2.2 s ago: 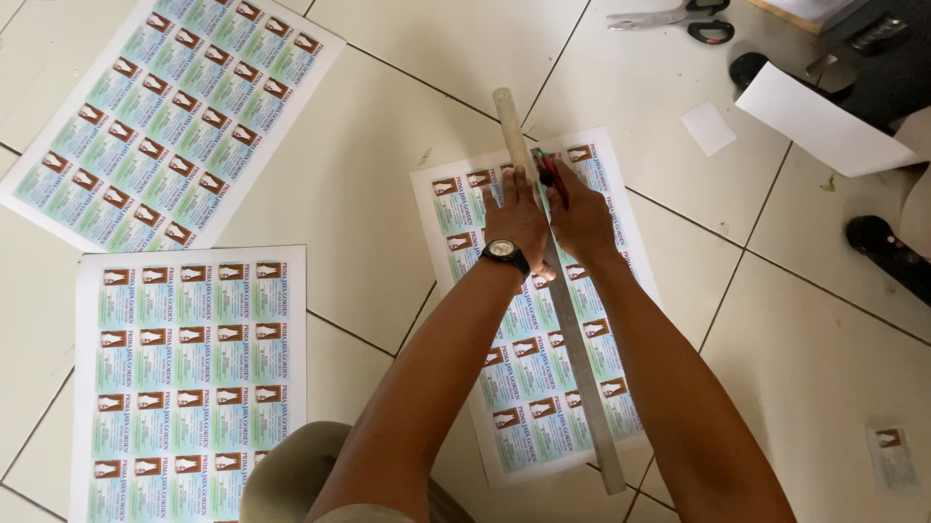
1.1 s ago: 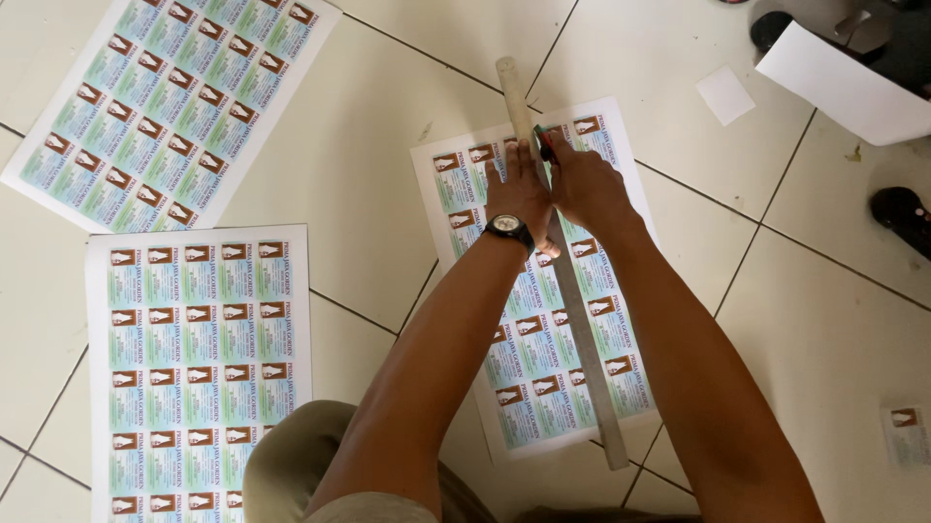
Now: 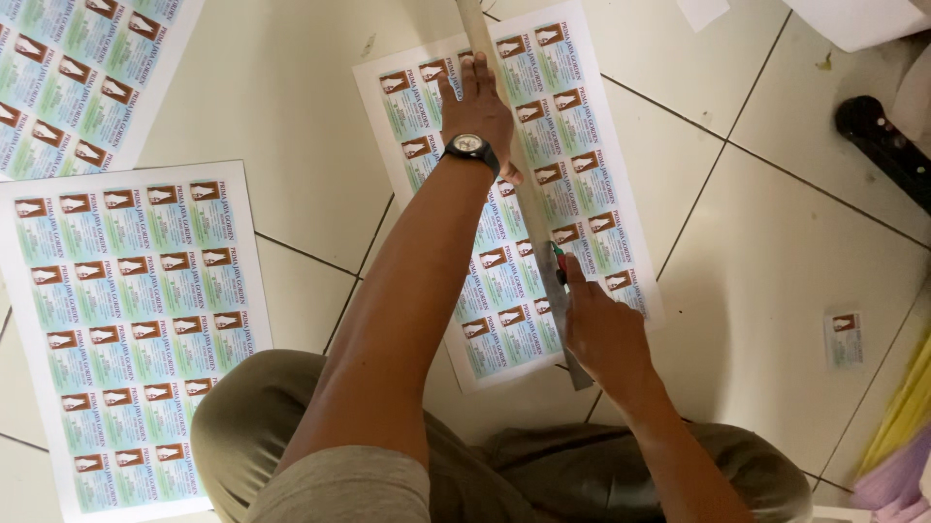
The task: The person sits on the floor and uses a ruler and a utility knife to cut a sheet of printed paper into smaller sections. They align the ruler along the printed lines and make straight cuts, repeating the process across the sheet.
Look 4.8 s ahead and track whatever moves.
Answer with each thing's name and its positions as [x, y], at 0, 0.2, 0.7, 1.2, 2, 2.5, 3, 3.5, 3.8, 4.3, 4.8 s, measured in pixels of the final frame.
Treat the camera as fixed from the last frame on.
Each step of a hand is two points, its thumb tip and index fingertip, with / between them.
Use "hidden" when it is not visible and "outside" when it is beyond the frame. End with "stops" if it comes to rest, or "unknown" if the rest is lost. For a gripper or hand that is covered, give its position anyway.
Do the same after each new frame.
long metal ruler: [524, 177] [525, 175] [524, 171] [523, 180] [524, 180] [525, 179] [531, 196] [527, 188] [528, 186] [531, 186] [530, 177]
red utility knife: [560, 267] [564, 268] [566, 277] [590, 356] [597, 378] [634, 367] [601, 335] [580, 350] [577, 345] [575, 346] [568, 346]
sheet of printed cards: [508, 193] [508, 193] [508, 193] [508, 193] [508, 193] [508, 193] [524, 228] [557, 231] [563, 224] [568, 217] [573, 216]
left hand: [517, 188]/[487, 79] [518, 183]/[491, 77] [530, 214]/[502, 153] [528, 211]/[496, 157] [528, 211]/[497, 161] [525, 204]/[495, 123] [462, 251]/[409, 157] [504, 248]/[451, 158] [511, 221]/[460, 152] [521, 160]/[528, 120] [525, 158]/[525, 110]
right hand: [570, 306]/[572, 259] [574, 305]/[575, 259] [579, 310]/[576, 270] [615, 402]/[600, 345] [612, 414]/[605, 369] [613, 391]/[620, 388] [572, 374]/[604, 363] [574, 370]/[591, 347] [574, 368]/[586, 347] stops

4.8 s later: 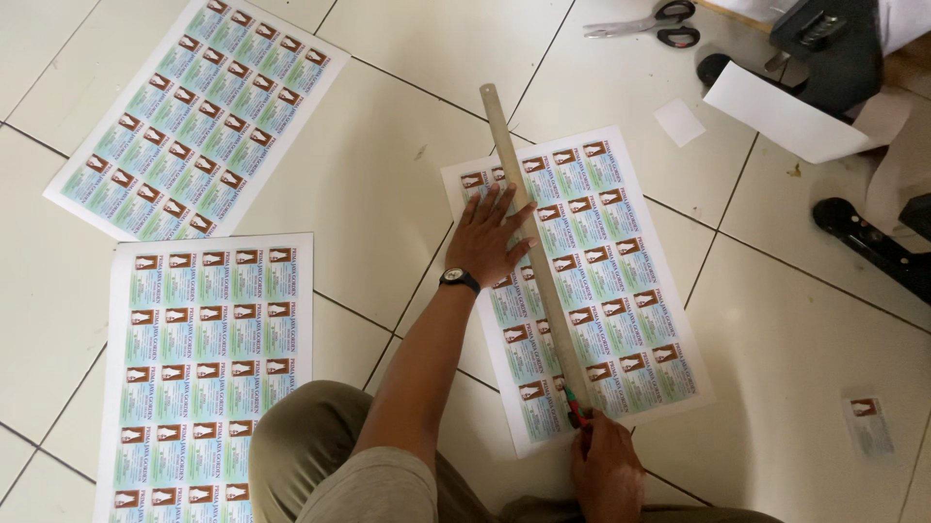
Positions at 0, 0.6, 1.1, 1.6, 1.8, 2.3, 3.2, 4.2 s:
red utility knife: [576, 411] [574, 412] [573, 412] [576, 422] [574, 425] [576, 428] stops
sheet of printed cards: [573, 286] [574, 289] [575, 287] [570, 279] stops
left hand: [533, 238]/[534, 203] [535, 239]/[533, 200] [536, 237]/[532, 198] [537, 238]/[533, 198] [538, 237]/[525, 192] [536, 236]/[523, 192] stops
right hand: [582, 434]/[589, 412] [579, 435]/[590, 412] [580, 435]/[593, 412] [579, 444]/[591, 433] [584, 449]/[589, 438] [587, 452]/[589, 447] [586, 456]/[595, 442] [588, 455]/[599, 434]

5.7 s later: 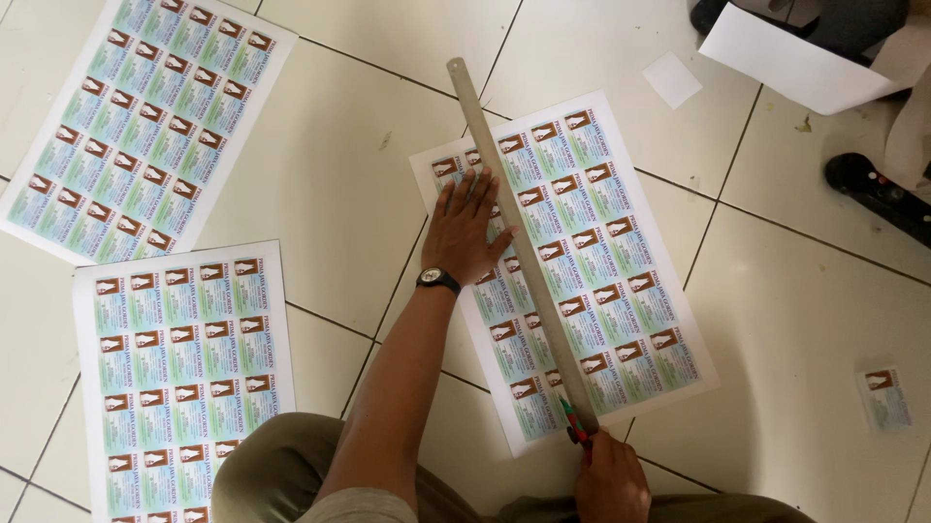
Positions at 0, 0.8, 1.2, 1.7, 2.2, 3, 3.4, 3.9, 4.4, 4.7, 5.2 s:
long metal ruler: [524, 247] [517, 227] [516, 226] [516, 229] [523, 245] [524, 248] [525, 254] [526, 251] [526, 251] [528, 254] [529, 260]
red utility knife: [576, 426] [573, 431] [572, 430] [573, 427] [576, 426] [573, 423] [569, 420] [568, 417] [568, 417] [571, 421] [608, 409]
left hand: [515, 227]/[495, 178] [517, 228]/[496, 178] [517, 227]/[495, 176] [516, 227]/[496, 176] [517, 227]/[497, 176] [517, 228]/[497, 177] [527, 269]/[497, 176] [524, 269]/[500, 195] [522, 260]/[499, 191] stops
right hand: [594, 447]/[594, 443] [594, 452]/[595, 434] [590, 457]/[595, 433] [592, 457]/[598, 430] [590, 449]/[599, 431] [589, 450]/[591, 448] [592, 443]/[589, 444] [589, 442]/[589, 445] [588, 444]/[589, 441] [586, 442]/[592, 441] [597, 434]/[614, 415]

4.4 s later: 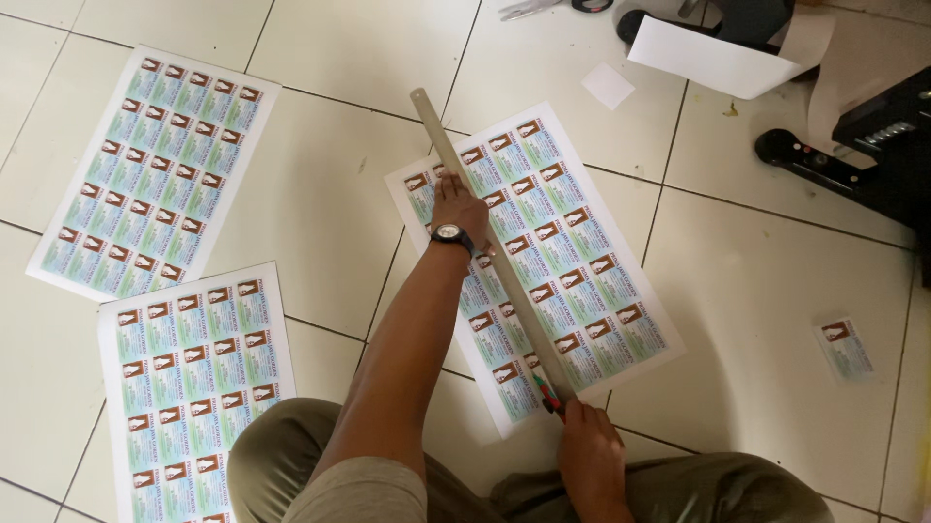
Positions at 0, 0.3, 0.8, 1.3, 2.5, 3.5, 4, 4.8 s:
red utility knife: [550, 397] [552, 399] [583, 383] [488, 178] [460, 166] [480, 219] [524, 305] [587, 418]
sheet of printed cards: [532, 267] [532, 269] [510, 260] stops
left hand: [492, 257]/[466, 198] [496, 257]/[460, 181] [495, 255]/[459, 176] [491, 258]/[457, 182] [493, 254]/[456, 179] [491, 258]/[455, 180] [492, 257]/[456, 180] [497, 258]/[461, 204]
right hand: [570, 419]/[571, 416] [568, 417]/[573, 416] [575, 407]/[590, 389] [487, 192]/[491, 172] [468, 181]/[461, 153] [488, 242]/[479, 207] [536, 334]/[530, 295] [613, 461]/[592, 408]

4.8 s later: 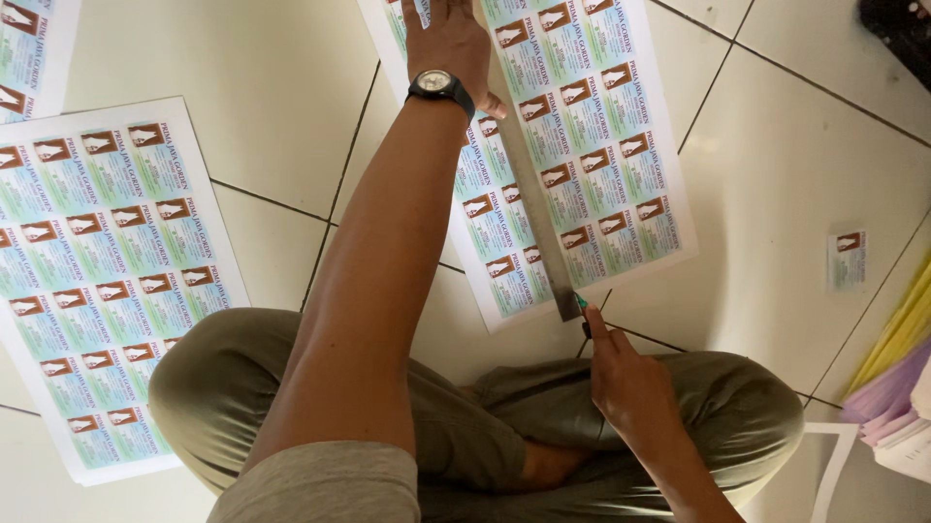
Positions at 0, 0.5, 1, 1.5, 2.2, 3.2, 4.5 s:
long metal ruler: [503, 102] [502, 95] [502, 103] [501, 92] [496, 103] [505, 115] [512, 120]
red utility knife: [586, 317] [588, 324] [629, 331] [585, 281] [554, 288] [553, 297] [557, 304]
sheet of printed cards: [529, 123] [529, 123] [529, 123] [531, 140] [570, 136] [584, 129] [598, 122]
left hand: [506, 119]/[462, 31] [505, 120]/[461, 33] [503, 115]/[463, 31] [455, 203]/[417, 101] [490, 189]/[445, 85] [482, 47]/outside [482, 40]/outside
right hand: [608, 361]/[593, 308] [602, 365]/[594, 314] [626, 351]/[643, 307] [563, 313]/[594, 301] [553, 318]/[568, 308] [560, 322]/[570, 302] [568, 319]/[573, 305]

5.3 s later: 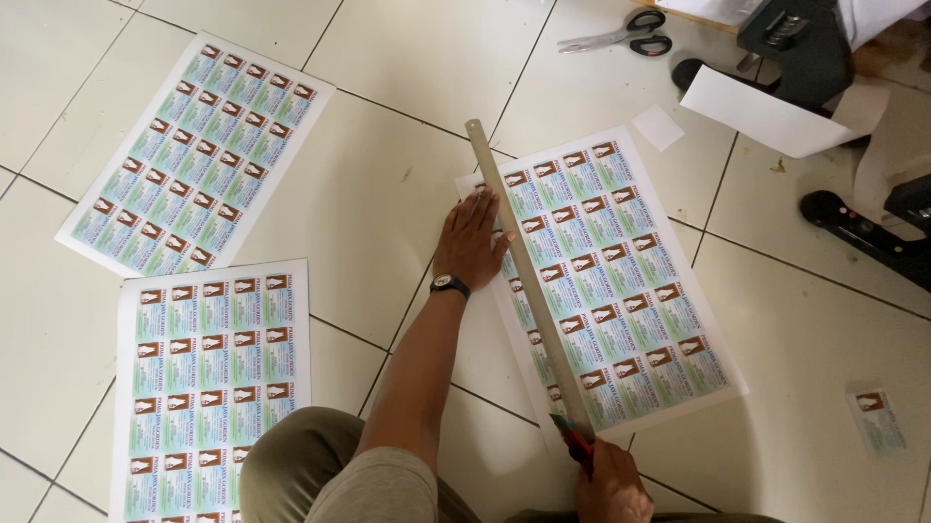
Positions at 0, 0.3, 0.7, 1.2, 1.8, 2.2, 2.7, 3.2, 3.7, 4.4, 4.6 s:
long metal ruler: [531, 282] [531, 281] [532, 282] [531, 279] [524, 261] [524, 259] [524, 257] [530, 275] [530, 276] [530, 271] [527, 267]
sheet of printed cards: [596, 286] [596, 286] [597, 286] [594, 286] [583, 269] [582, 269] [582, 269] [599, 276] [600, 277] [598, 275] [592, 273]
right hand: [587, 467]/[593, 443] [586, 465]/[593, 446] [585, 467]/[593, 448] [595, 468]/[600, 458] [592, 471]/[591, 465] [596, 475]/[592, 461] [591, 472]/[591, 460] [589, 477]/[593, 461] [590, 475]/[597, 452] [592, 478]/[596, 453] [595, 477]/[591, 462]

